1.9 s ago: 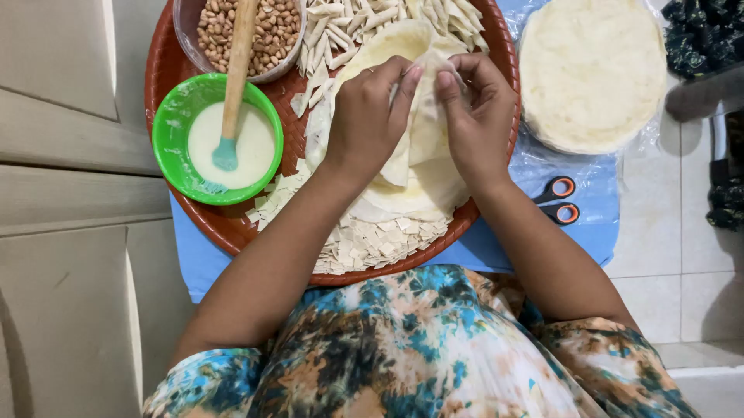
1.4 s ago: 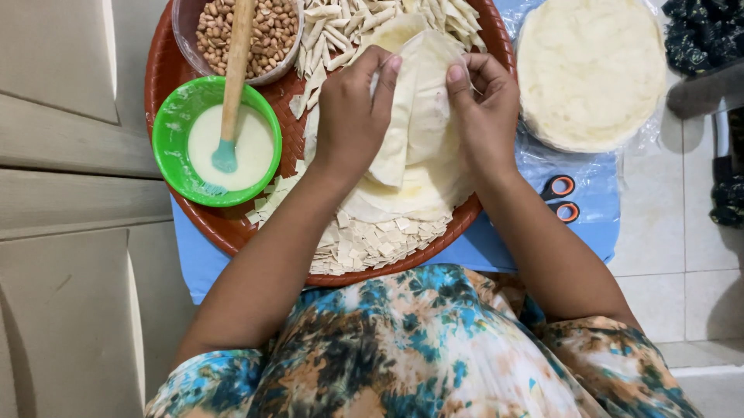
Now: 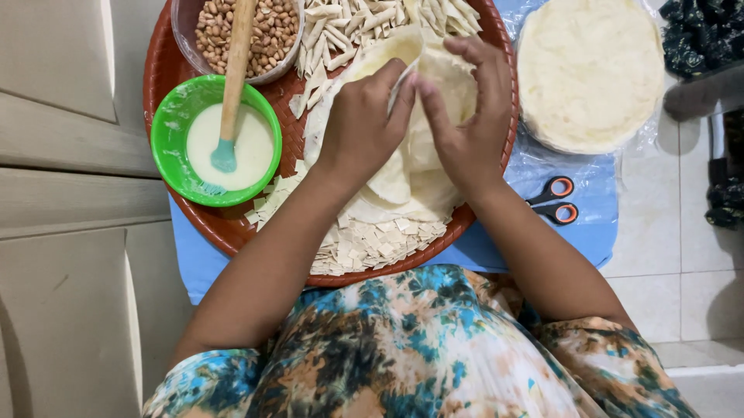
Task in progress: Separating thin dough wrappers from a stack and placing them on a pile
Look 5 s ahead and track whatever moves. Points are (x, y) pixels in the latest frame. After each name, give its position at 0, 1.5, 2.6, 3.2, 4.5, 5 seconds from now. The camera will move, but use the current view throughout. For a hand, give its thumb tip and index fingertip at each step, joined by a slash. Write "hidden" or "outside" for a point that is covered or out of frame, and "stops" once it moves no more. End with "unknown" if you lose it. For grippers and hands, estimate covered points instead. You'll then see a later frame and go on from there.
thin round dough wrapper: (442, 104) (432, 139) (436, 122) (443, 121) (686, 62) (419, 84)
thin bunch of dough wrappers: (398, 134) (394, 156) (377, 122) (362, 121) (327, 89) (291, 84)
left hand: (412, 80)/(408, 85) (414, 84)/(410, 78) (361, 42)/(364, 56) (363, 39)/(331, 77) outside/(300, 24) outside
right hand: (425, 78)/(448, 46) (432, 75)/(433, 76) (452, 59)/(458, 59) (467, 49)/(479, 62) outside (443, 146)/(416, 118)

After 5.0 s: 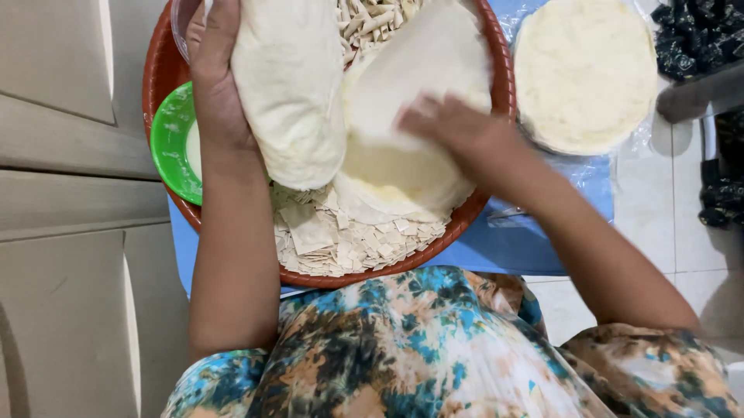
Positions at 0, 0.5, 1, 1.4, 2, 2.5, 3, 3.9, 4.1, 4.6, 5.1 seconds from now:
thin round dough wrapper: (416, 87) (418, 165) stops
thin bunch of dough wrappers: (291, 87) (322, 82) (398, 66) (394, 58) (396, 64) (401, 64) (407, 67) (428, 95) (444, 75) (431, 72) (433, 80)
left hand: outside (311, 21)/(294, 3) (426, 98)/(425, 47) (434, 103)/(433, 59) (426, 97)/(424, 96) (421, 99)/(421, 102) (418, 103)/(416, 110) (374, 59)/(365, 34) (450, 138)/(439, 99) (454, 127)/(441, 71) (428, 95)/(430, 99)
right hand: (441, 148)/(414, 121) (427, 139)/(414, 113) (436, 78)/(431, 88) (445, 81)/(438, 69) (431, 94)/(434, 67) (430, 91)/(439, 82) (429, 94)/(431, 87) (462, 71)/(469, 48) (487, 71)/(476, 39) (466, 89)/(453, 47) (435, 90)/(441, 60)

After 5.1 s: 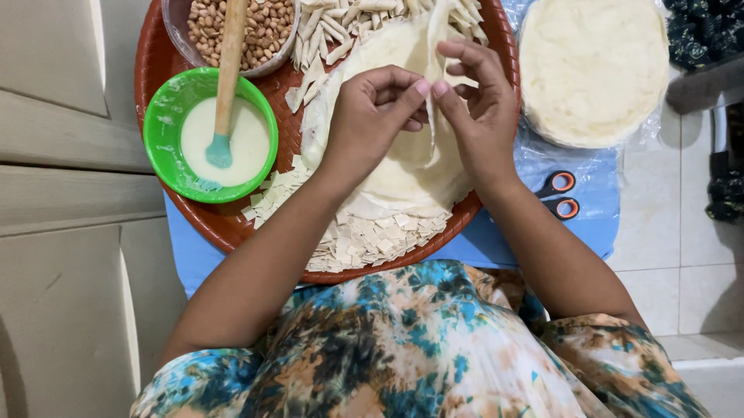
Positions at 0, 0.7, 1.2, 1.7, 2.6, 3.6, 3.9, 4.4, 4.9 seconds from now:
thin bunch of dough wrappers: (435, 70) (425, 64) (423, 64) (426, 63) (429, 64) (433, 65) (424, 73) (416, 72) (428, 66)
left hand: (430, 86)/(432, 90) (416, 77)/(418, 86) (427, 83)/(425, 90) (425, 88)/(421, 94) (430, 99)/(436, 67) (429, 97)/(429, 93) (411, 79)/(414, 86) (399, 67)/(400, 75) (425, 99)/(418, 66)
right hand: (437, 81)/(443, 49) (426, 92)/(426, 78) (432, 86)/(431, 91) (436, 83)/(435, 89) (442, 78)/(440, 86) (440, 79)/(441, 73) (413, 100)/(429, 64) (404, 109)/(424, 68) (435, 81)/(442, 71)

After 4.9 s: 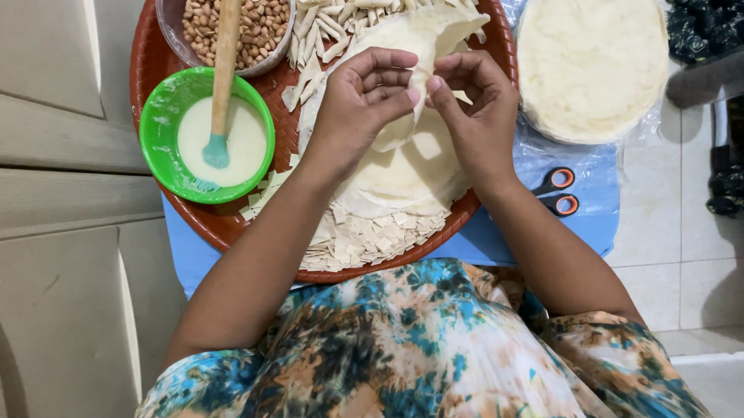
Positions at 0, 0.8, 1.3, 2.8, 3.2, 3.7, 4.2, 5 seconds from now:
thin bunch of dough wrappers: (424, 64) (439, 55) (443, 55) (437, 49) stops
left hand: (421, 97)/(414, 64) (423, 111)/(429, 94) (421, 100)/(429, 80) (428, 89)/(425, 95) (422, 86)/(419, 95) (424, 87)/(420, 98) (431, 87)/(416, 92) (421, 80)/(417, 93)
right hand: (432, 78)/(439, 69) (468, 65)/(481, 44) (436, 85)/(445, 89) (427, 87)/(438, 90) (433, 82)/(436, 87) stops

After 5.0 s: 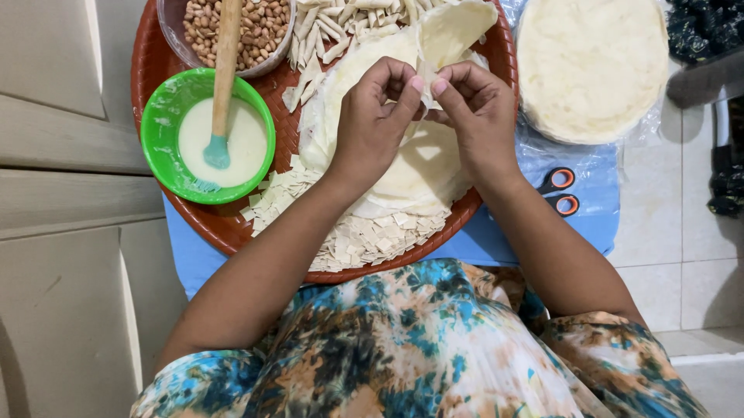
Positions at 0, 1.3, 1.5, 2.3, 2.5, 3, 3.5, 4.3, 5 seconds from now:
thin bunch of dough wrappers: (436, 52) (436, 56) (430, 56) (427, 61) (429, 58) (425, 65) (424, 72) (437, 68) (428, 66)
left hand: (421, 80)/(416, 94) (436, 88)/(420, 84) (422, 86)/(419, 76) (411, 81)/(412, 84) (420, 85)/(418, 89) (409, 82)/(406, 85) (403, 79)/(401, 86) (410, 107)/(423, 70) (418, 93)/(420, 115)
right hand: (433, 81)/(437, 88) (430, 84)/(431, 83) (425, 84)/(423, 85) (428, 84)/(428, 85) (421, 87)/(426, 84) (436, 82)/(437, 72) (438, 87)/(457, 76) (451, 86)/(442, 71) (434, 95)/(437, 87)

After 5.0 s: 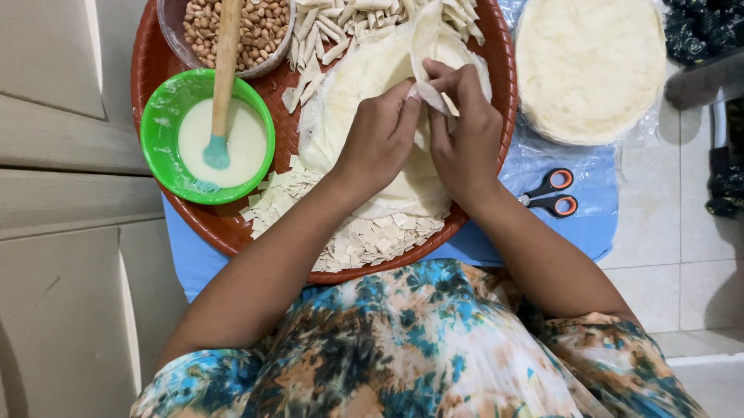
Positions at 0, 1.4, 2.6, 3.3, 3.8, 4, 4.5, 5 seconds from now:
thin bunch of dough wrappers: (428, 67) (430, 84) (422, 88) (425, 94) (423, 105) (427, 105) (429, 93) (414, 51)
left hand: (418, 93)/(419, 116) (403, 80)/(421, 74) (411, 90)/(413, 59) (424, 88)/(415, 77) (408, 74)/(412, 87) (403, 70)/(408, 90) (436, 95)/(421, 64) (429, 106)/(432, 69)
right hand: (434, 95)/(436, 88) (455, 68)/(465, 72) (424, 90)/(424, 84) (429, 83)/(440, 89) (443, 76)/(456, 78) (459, 69)/(466, 74) (446, 86)/(451, 84) (452, 92)/(453, 80)

